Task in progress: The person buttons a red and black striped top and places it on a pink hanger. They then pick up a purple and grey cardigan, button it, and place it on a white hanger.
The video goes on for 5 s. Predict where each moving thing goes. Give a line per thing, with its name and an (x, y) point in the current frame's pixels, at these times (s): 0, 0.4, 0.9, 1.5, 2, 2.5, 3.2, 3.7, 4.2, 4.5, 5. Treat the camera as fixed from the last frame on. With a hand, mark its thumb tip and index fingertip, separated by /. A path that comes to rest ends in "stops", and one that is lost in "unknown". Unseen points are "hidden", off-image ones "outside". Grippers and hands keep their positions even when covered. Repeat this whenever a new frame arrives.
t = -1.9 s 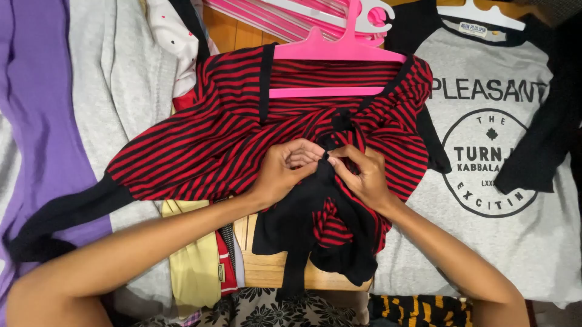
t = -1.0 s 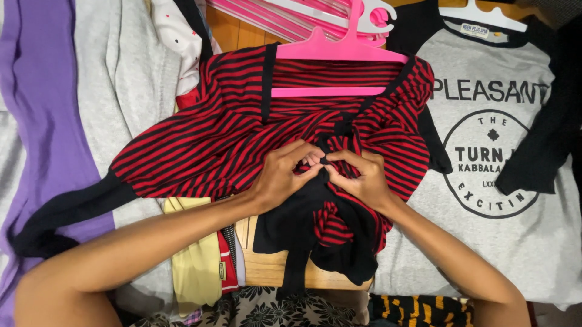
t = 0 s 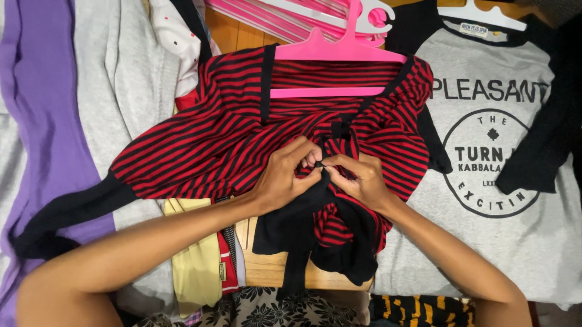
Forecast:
red and black striped top: (314, 132) (313, 132) (313, 132) (313, 132) (313, 132) (313, 132) (320, 146) (326, 159) (309, 152) (306, 150) (304, 150)
left hand: (320, 168)/(319, 159) (320, 168)/(319, 160) (321, 167)/(323, 160) (324, 166)/(324, 159) (326, 169)/(322, 159) (326, 168)/(322, 162) (315, 140)/(311, 131) (314, 185)/(325, 161) (324, 210)/(331, 190) (312, 207)/(305, 175) (301, 204)/(300, 182)
right hand: (330, 168)/(325, 166) (328, 169)/(324, 165) (328, 165)/(326, 159) (328, 161)/(328, 160) (330, 161)/(332, 161) (329, 161)/(329, 160) (336, 154)/(340, 144) (341, 151)/(335, 129) (333, 199)/(324, 183) (319, 189)/(323, 169) (323, 173)/(331, 171)

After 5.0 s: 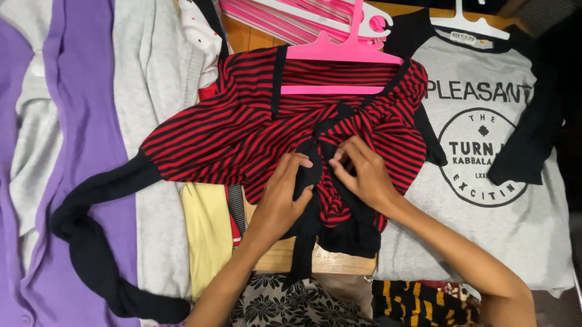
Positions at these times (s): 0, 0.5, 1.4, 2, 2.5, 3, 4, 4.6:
left hand: (311, 187)/(311, 166) (308, 167)/(303, 163) (312, 154)/(328, 148) (317, 157)/(318, 148) (319, 156)/(314, 144) (320, 155)/(314, 147) (324, 161)/(329, 155) (322, 161)/(327, 159)
right hand: (330, 161)/(338, 159) (337, 149)/(340, 153) (340, 153)/(358, 127) (330, 152)/(338, 147) (330, 159)/(337, 157) (326, 162)/(328, 161) (328, 161)/(332, 162) (327, 164)/(333, 165)

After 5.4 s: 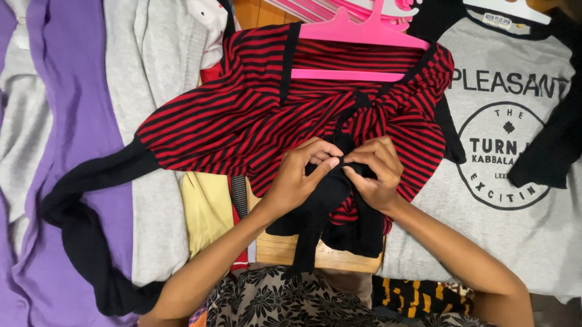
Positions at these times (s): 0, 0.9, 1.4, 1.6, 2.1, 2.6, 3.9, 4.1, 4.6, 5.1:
red and black striped top: (320, 124) (321, 126) (321, 126) (322, 128) (324, 134) (326, 135) (326, 124) (324, 120) (325, 123) (330, 124)
left hand: (338, 160)/(342, 154) (336, 158)/(339, 152) (352, 174)/(341, 157) (345, 193)/(338, 155) (264, 130)/(265, 104) (289, 142)/(236, 102) (303, 176)/(314, 171) (290, 149)/(297, 150) (325, 177)/(295, 135) (311, 161)/(314, 159)
right hand: (341, 162)/(345, 160) (340, 160)/(344, 155) (378, 139)/(385, 139) (410, 126)/(418, 120) (332, 190)/(346, 171) (368, 213)/(342, 206) (423, 104)/(421, 108) (485, 70)/(481, 81) (423, 162)/(417, 126) (470, 109)/(456, 94)

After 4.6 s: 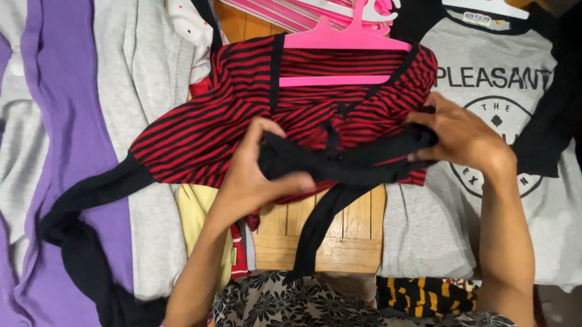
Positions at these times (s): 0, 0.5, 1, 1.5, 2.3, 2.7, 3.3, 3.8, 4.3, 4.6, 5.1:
red and black striped top: (311, 129) (314, 130) (314, 156) (310, 137) (313, 138) (315, 136) (317, 132) (314, 130) (312, 140) (313, 139) (311, 147)
left hand: (312, 182)/(281, 142) (295, 167)/(299, 165) (307, 212)/(313, 217) (273, 153)/(270, 132) (287, 173)/(302, 144) (284, 174)/(303, 146) (274, 167)/(295, 145) (272, 165)/(291, 130) (311, 195)/(349, 173) (321, 182)/(345, 149) (281, 159)/(267, 140)
right hand: (411, 160)/(403, 126) (450, 106)/(435, 92) (383, 205)/(357, 193) (374, 112)/(371, 70) (337, 223)/(317, 219) (347, 216)/(339, 217) outside outside (368, 201)/(351, 125) (397, 171)/(344, 138) (437, 97)/(432, 88)

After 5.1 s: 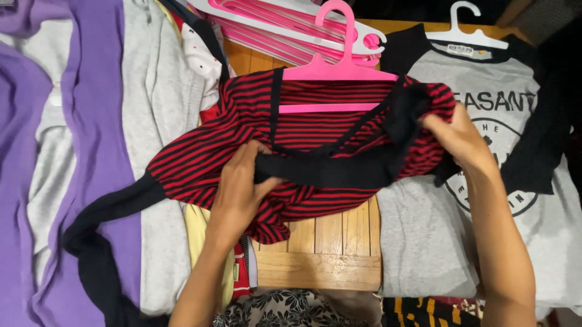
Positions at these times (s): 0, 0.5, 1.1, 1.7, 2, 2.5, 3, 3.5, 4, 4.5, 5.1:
red and black striped top: (309, 165) (310, 166) (310, 147) (339, 162) (444, 196) (478, 160) (463, 115) (448, 108) (450, 103) (458, 98) (512, 110)
pink plastic hanger: (340, 72) (340, 72) (339, 71) (396, 87) (519, 123) (553, 84) (515, 28) (470, 34) (469, 37) stops
left hand: (282, 176)/(269, 159) (245, 166)/(251, 138) (261, 100)/(259, 86) (288, 124)/(291, 103) (384, 170)/(383, 161) (478, 96)/(471, 99) (458, 29)/(450, 26) (426, 43)/(422, 29) (432, 43)/(437, 26) (465, 32)/(462, 24) (482, 92)/(465, 87)
right hand: (424, 119)/(419, 112) (415, 110)/(424, 97) (409, 95)/(409, 90) (475, 107)/(476, 96) outside outside outside (542, 37)/(541, 37) (534, 35)/(535, 43) (564, 20)/(558, 25) outside

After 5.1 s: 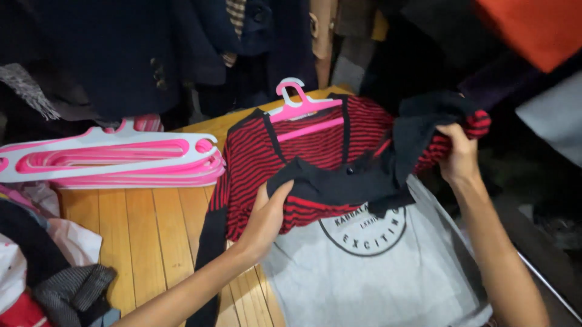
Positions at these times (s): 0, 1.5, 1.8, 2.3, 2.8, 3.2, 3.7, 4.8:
red and black striped top: (332, 177) (346, 250) (344, 239) (352, 244) (340, 247) (334, 235) (334, 234) (331, 240)
left hand: (288, 183)/(285, 174) outside/(393, 307) (370, 317)/(390, 309) outside outside (359, 268)/(368, 249) (346, 264)/(350, 251) (359, 269)/(363, 310)
right hand: (442, 125)/(446, 114) (423, 217)/(432, 224) (433, 179)/(433, 186) (502, 151)/(477, 166) (410, 207)/(404, 208) (394, 215)/(398, 192) (461, 198)/(444, 188) (399, 220)/(400, 195)

